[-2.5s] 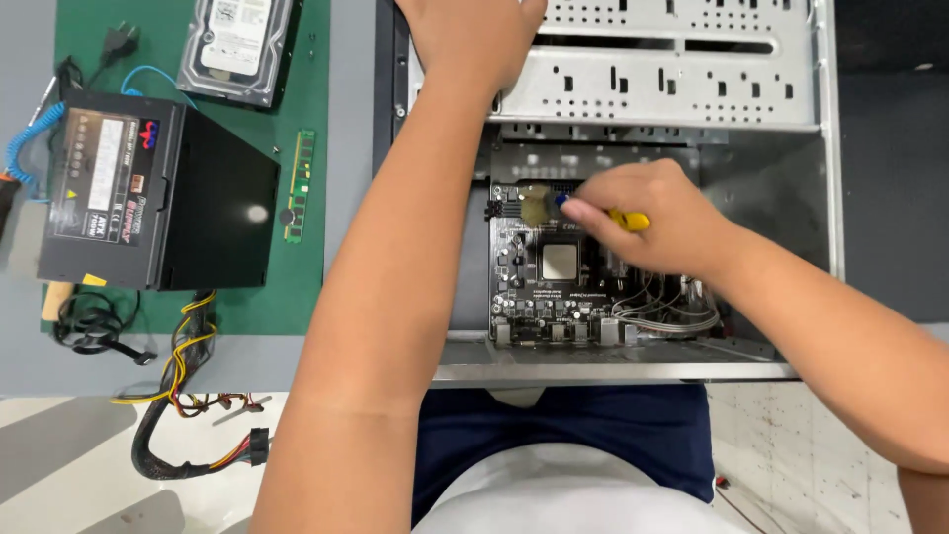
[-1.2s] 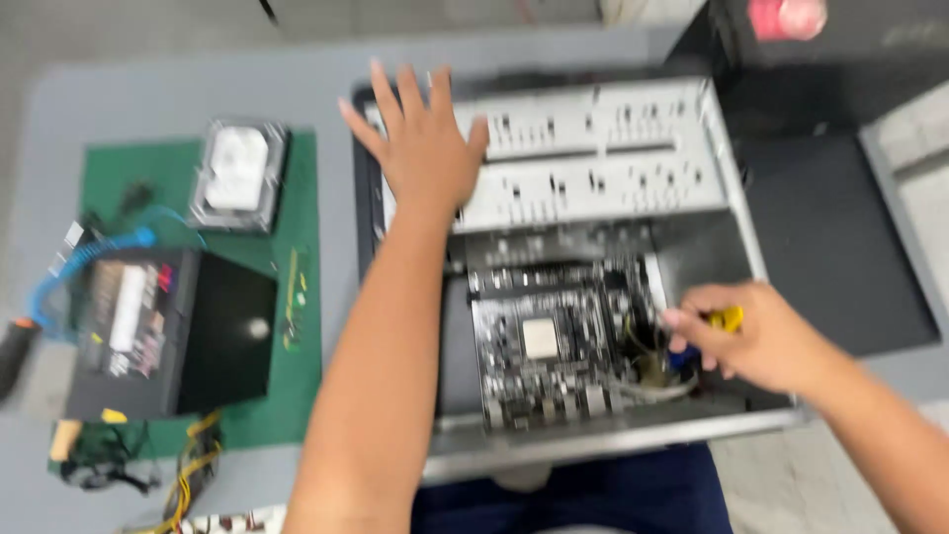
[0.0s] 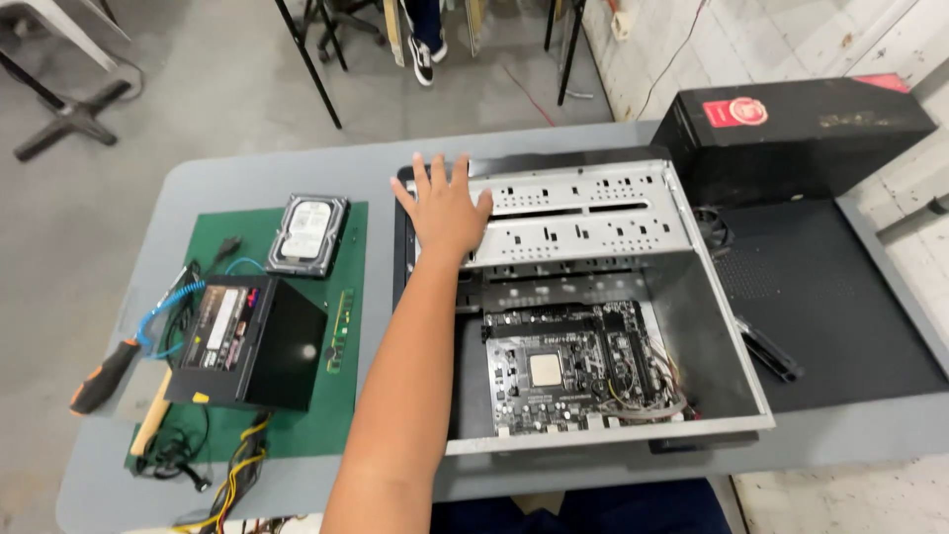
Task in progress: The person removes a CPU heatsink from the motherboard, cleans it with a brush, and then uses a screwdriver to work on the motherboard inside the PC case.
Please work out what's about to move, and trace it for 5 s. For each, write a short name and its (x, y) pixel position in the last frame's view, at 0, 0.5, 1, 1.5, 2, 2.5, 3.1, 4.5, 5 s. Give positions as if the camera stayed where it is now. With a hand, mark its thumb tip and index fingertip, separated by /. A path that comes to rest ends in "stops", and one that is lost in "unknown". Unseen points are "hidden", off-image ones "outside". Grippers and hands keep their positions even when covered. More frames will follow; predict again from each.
paintbrush with blue and yellow handle: hidden hidden hidden (661, 372) (642, 355) (570, 392) (601, 346) (604, 310) (583, 328)

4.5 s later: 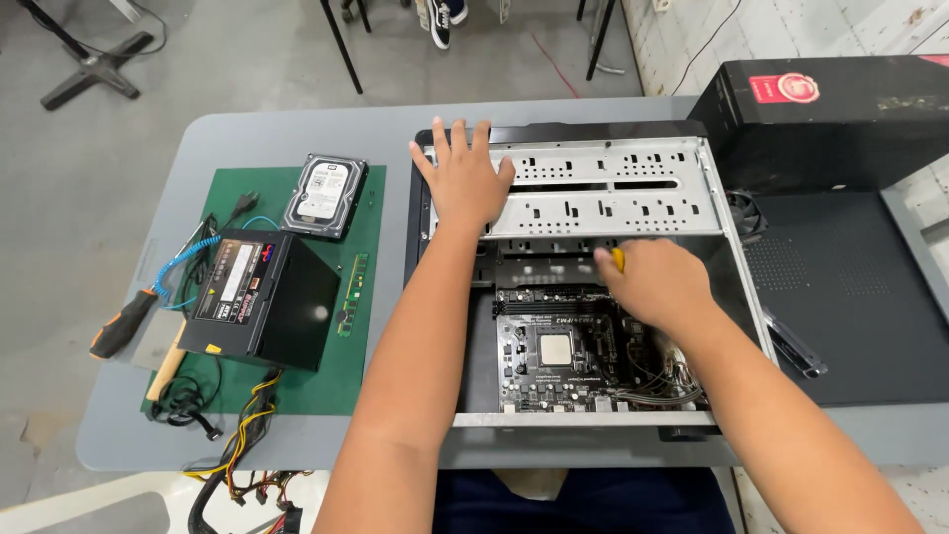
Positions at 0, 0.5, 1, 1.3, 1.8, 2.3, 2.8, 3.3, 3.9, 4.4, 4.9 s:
paintbrush with blue and yellow handle: (624, 288) (601, 305) (585, 306) (603, 315) (644, 331) (643, 362) (642, 350) (644, 356) (650, 334) (640, 351) (640, 359)
right hand: (598, 255)/(624, 285) (574, 267)/(581, 284) (566, 285)/(568, 314) (584, 297)/(594, 322) (617, 296)/(627, 312) (614, 359)/(641, 382) (613, 333)/(625, 364) (617, 347)/(630, 370) (630, 310)/(643, 324) (619, 337)/(633, 359) (625, 345)/(637, 368)

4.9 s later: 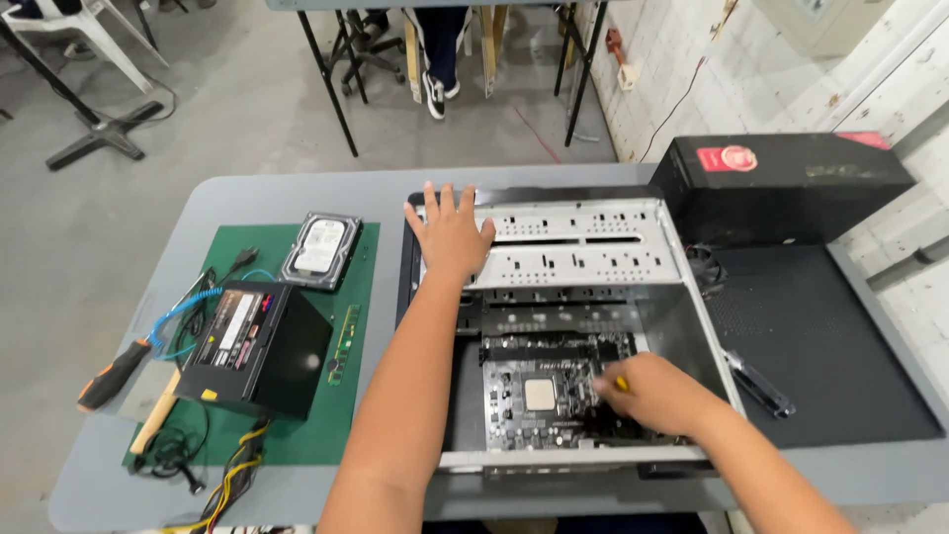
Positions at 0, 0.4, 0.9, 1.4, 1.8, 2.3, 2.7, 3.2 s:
paintbrush with blue and yellow handle: (617, 395) (626, 384) (879, 321) (804, 328) (789, 340) stops
screwdriver with clear and black handle: (752, 380) (752, 380) (752, 380) (752, 380) (749, 368) (639, 346) (504, 319) (505, 322)
left hand: (487, 220)/(469, 190) (486, 219)/(469, 190) (489, 223)/(470, 190) (464, 377)/(463, 336) (453, 376)/(435, 332) (416, 372)/(414, 334) (418, 377)/(410, 342) (417, 377)/(410, 341)
right hand: (604, 382)/(616, 405) (611, 361)/(615, 361) (818, 371)/(829, 345) (787, 370)/(781, 342) (771, 396)/(788, 387) unknown

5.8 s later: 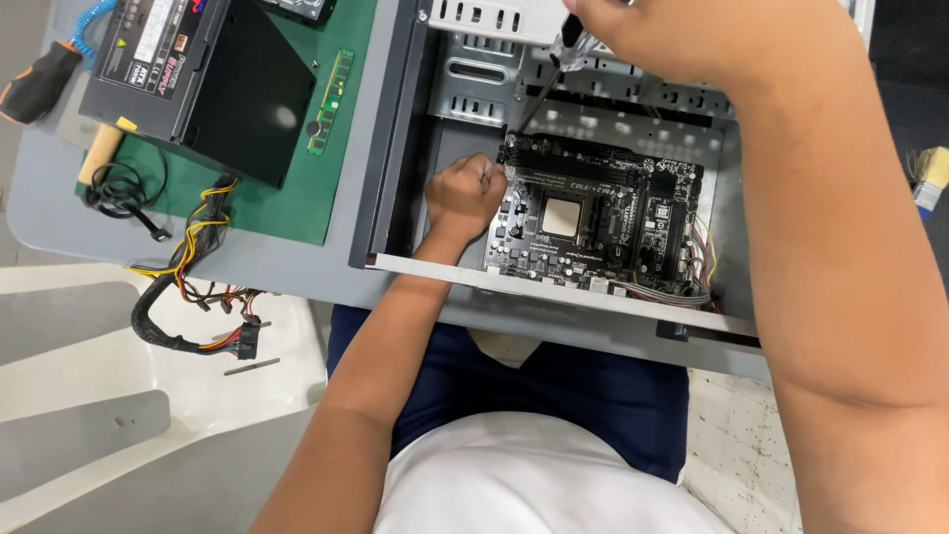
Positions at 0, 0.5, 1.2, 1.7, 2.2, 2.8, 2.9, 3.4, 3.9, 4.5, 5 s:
screwdriver with clear and black handle: hidden hidden (519, 79) (536, 62) (590, 5) (563, 14) (570, 9) (585, 9) (581, 17) (551, 16) (536, 26)
left hand: (497, 168)/(483, 188) (497, 166)/(484, 188) (498, 167)/(486, 185) (496, 168)/(482, 188) (497, 165)/(483, 188) (497, 163)/(492, 161) (498, 162)/(500, 145) (502, 166)/(509, 130) stops

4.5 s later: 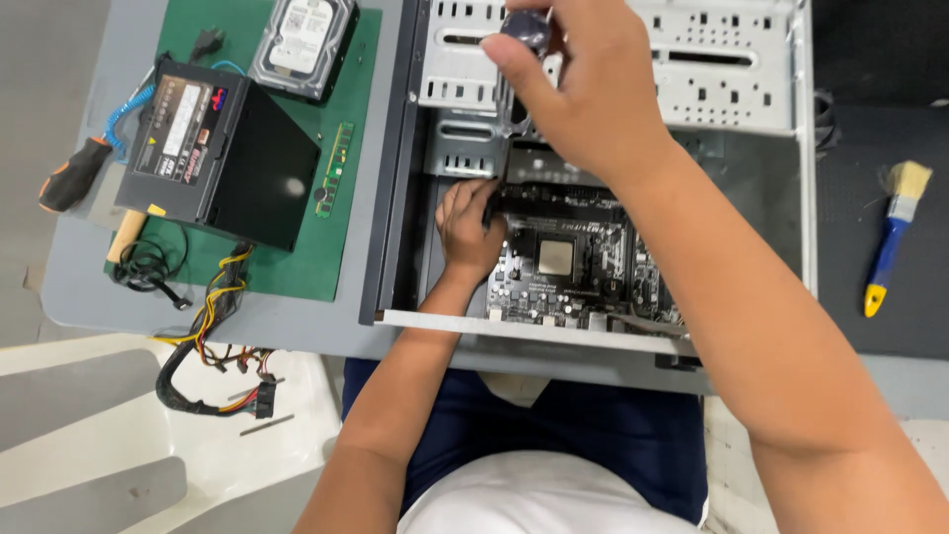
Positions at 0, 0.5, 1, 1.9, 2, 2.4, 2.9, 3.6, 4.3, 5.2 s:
screwdriver with clear and black handle: (513, 107) (505, 108) (506, 128) (515, 124) (518, 135) (513, 126) (536, 120) (551, 102) (542, 127) (564, 104)
right hand: (493, 42)/(512, 14) (490, 98)/(523, 74) (467, 97)/(514, 77) (523, 122)/(508, 104) (464, 120)/(527, 75) (518, 134)/(505, 97) (494, 96)/(567, 88) (539, 85)/(559, 13) (535, 115)/(535, 41) (603, 48)/(571, 14)

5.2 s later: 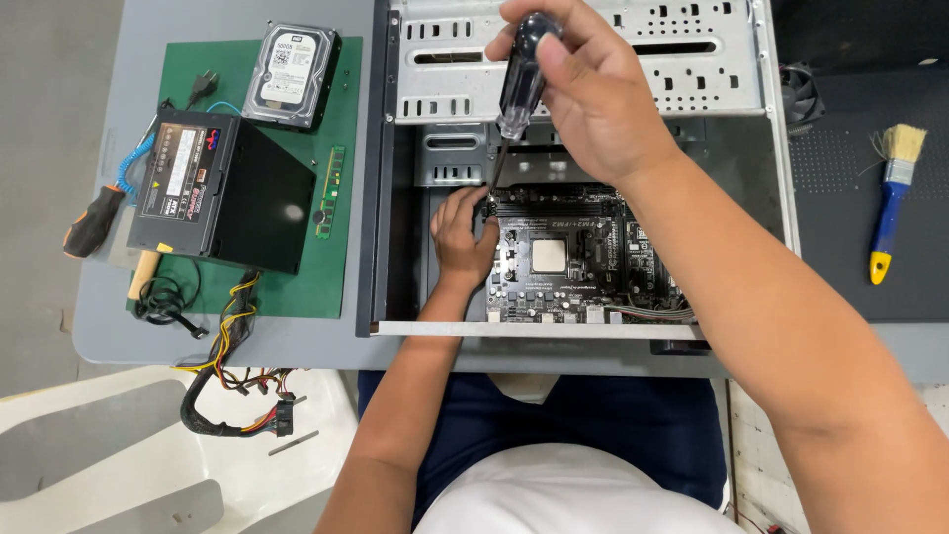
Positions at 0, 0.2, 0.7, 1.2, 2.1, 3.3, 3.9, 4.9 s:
screwdriver with clear and black handle: (517, 107) (523, 113) (523, 109) (510, 118) (491, 117) (516, 116) (509, 110) (513, 108)
left hand: (493, 219)/(488, 190) (498, 219)/(488, 188) (500, 219)/(489, 187) (499, 220)/(489, 189) (504, 201)/(485, 193) (502, 200)/(486, 194) (504, 201)/(484, 194) (492, 207)/(484, 194)
right hand: (544, 51)/(514, 21) (539, 63)/(543, 23) (535, 60)/(534, 22) (533, 62)/outside (509, 53)/(479, 41) (486, 107)/(503, 66) (498, 119)/(494, 47) (498, 113)/(516, 21)

